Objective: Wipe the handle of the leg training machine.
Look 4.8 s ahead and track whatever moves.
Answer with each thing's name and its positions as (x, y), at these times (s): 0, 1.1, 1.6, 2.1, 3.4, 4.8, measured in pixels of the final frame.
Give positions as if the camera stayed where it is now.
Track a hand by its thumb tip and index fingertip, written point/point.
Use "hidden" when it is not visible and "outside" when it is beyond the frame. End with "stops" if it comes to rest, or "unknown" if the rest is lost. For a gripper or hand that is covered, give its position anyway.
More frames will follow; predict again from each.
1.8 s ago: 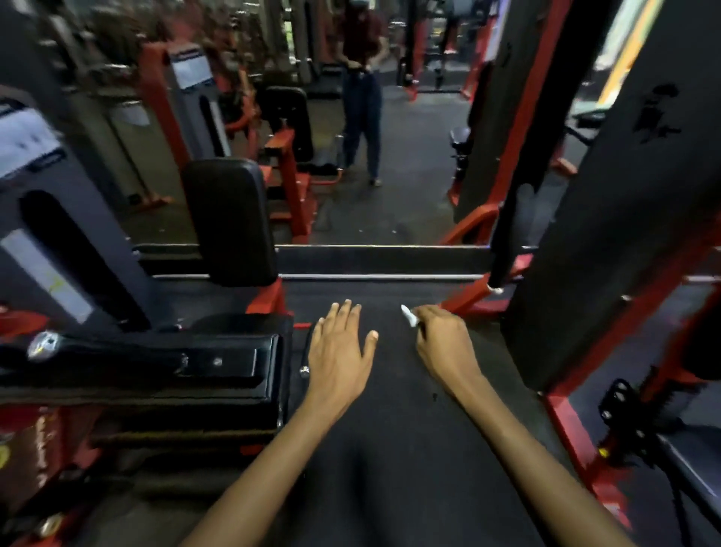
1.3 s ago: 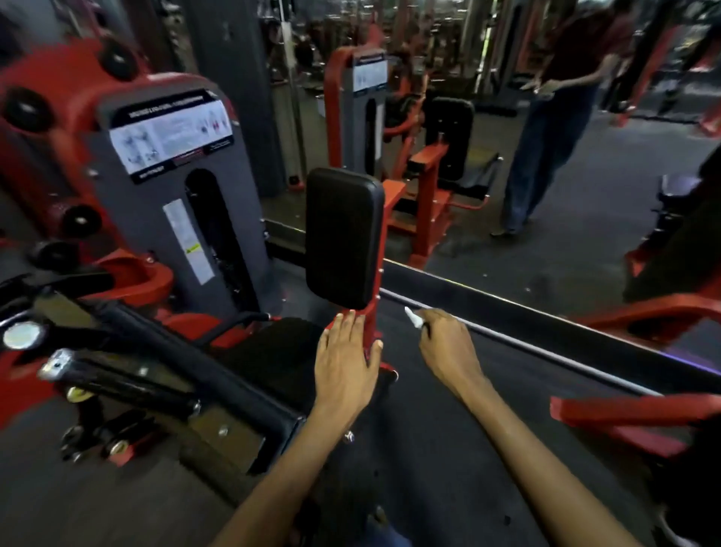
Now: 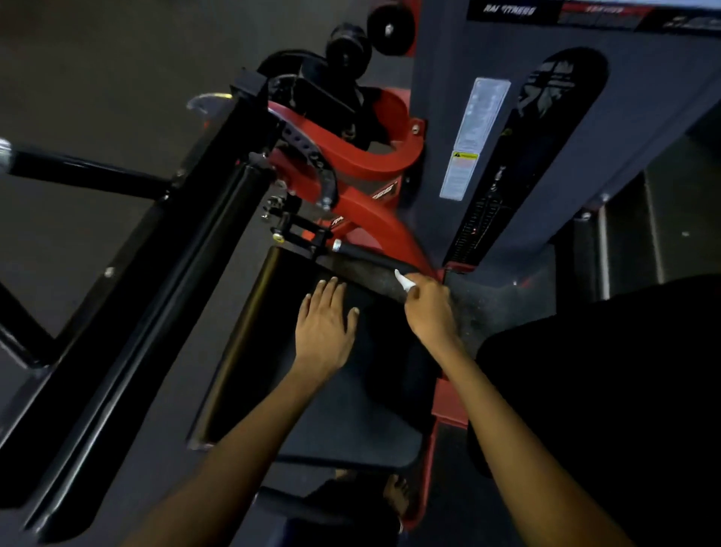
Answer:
small white wipe: (403, 281) (351, 237) (356, 249) (372, 250) (361, 240) (377, 251)
left hand: (352, 306)/(339, 281) (336, 294)/(323, 277) stops
right hand: (421, 292)/(404, 274) (362, 242)/(354, 233) (369, 251)/(357, 244) (378, 250)/(369, 245) (370, 245)/(363, 236) (382, 255)/(376, 253)

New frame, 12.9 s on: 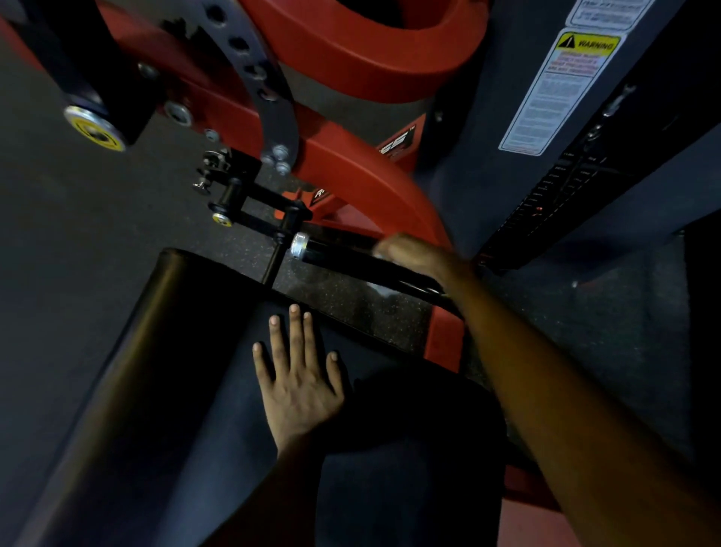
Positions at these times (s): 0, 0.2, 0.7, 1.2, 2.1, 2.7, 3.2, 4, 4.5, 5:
small white wipe: (383, 289) (432, 305) (306, 237) (365, 280) (337, 414) (448, 388) (420, 307) (366, 267) (390, 417) outside
left hand: (326, 352)/(297, 316) (326, 352)/(297, 315) (327, 352)/(297, 316) (324, 350)/(297, 316) (299, 440)/(282, 391) (296, 437)/(275, 391) (296, 437)/(273, 390) (309, 431)/(279, 387) (301, 460)/(274, 410) outside
right hand: (385, 282)/(401, 301) (435, 290)/(439, 302) (327, 243)/(310, 231) (378, 296)/(354, 282) (362, 414)/(354, 389) (458, 426)/(457, 381) (429, 324)/(435, 298) (379, 312)/(353, 275) (407, 434)/(392, 394) outside

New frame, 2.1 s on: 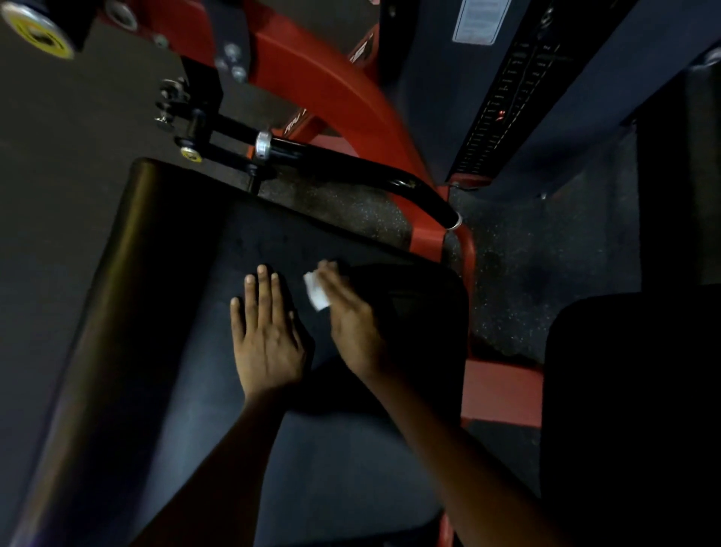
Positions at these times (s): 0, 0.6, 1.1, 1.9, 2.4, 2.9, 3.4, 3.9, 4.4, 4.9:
small white wipe: (317, 290) (416, 269) (384, 193) (330, 162) (358, 273) (344, 519) outside outside outside outside
left hand: (285, 314)/(266, 277) (283, 312)/(260, 279) (283, 313)/(258, 277) (295, 308)/(263, 276) (286, 315)/(259, 284) outside/(225, 518) outside/(139, 507) (155, 519)/(169, 471) stops
right hand: (338, 285)/(330, 270) (427, 299)/(423, 261) (392, 207)/(397, 185) (348, 205)/(319, 172) (373, 283)/(359, 256) (375, 545)/(336, 494) outside outside outside outside

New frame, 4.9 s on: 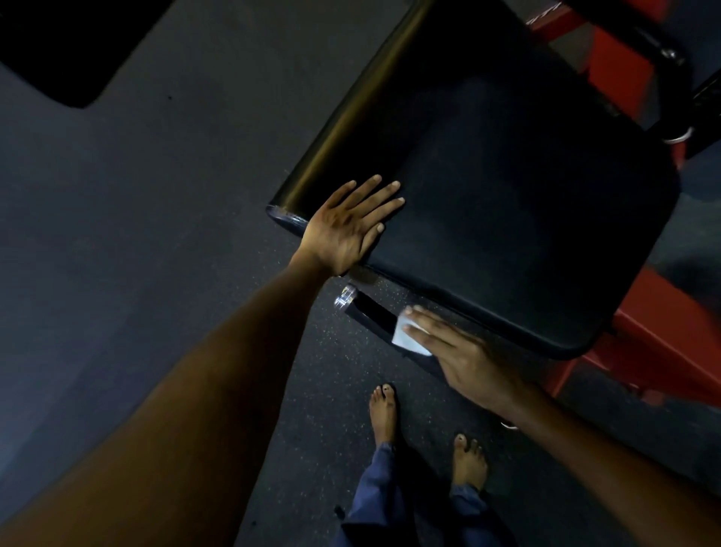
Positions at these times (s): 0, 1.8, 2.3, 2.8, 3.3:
small white wipe: (410, 334) (370, 293) (423, 315) (439, 373) (470, 386)
right hand: (441, 344)/(404, 314) (376, 296)/(369, 309) (434, 310)/(421, 299) (468, 386)/(429, 370) (495, 410)/(462, 399)

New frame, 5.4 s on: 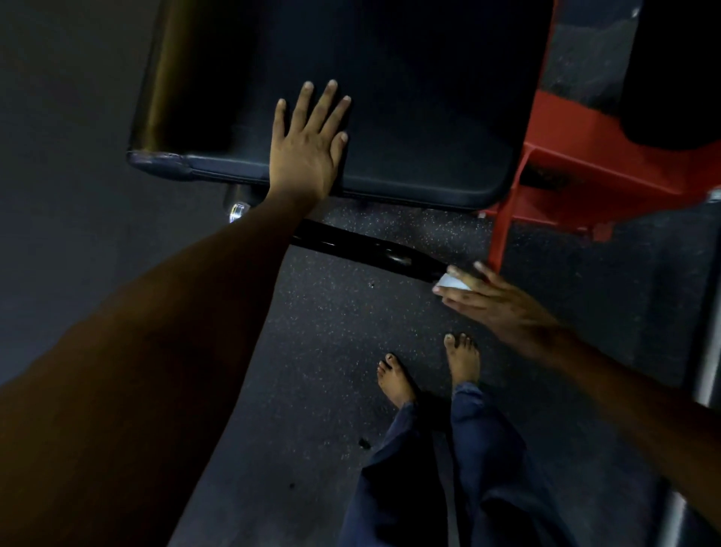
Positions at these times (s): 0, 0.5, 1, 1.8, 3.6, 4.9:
small white wipe: hidden (415, 251) (437, 257) (360, 274) (420, 276) (419, 247)

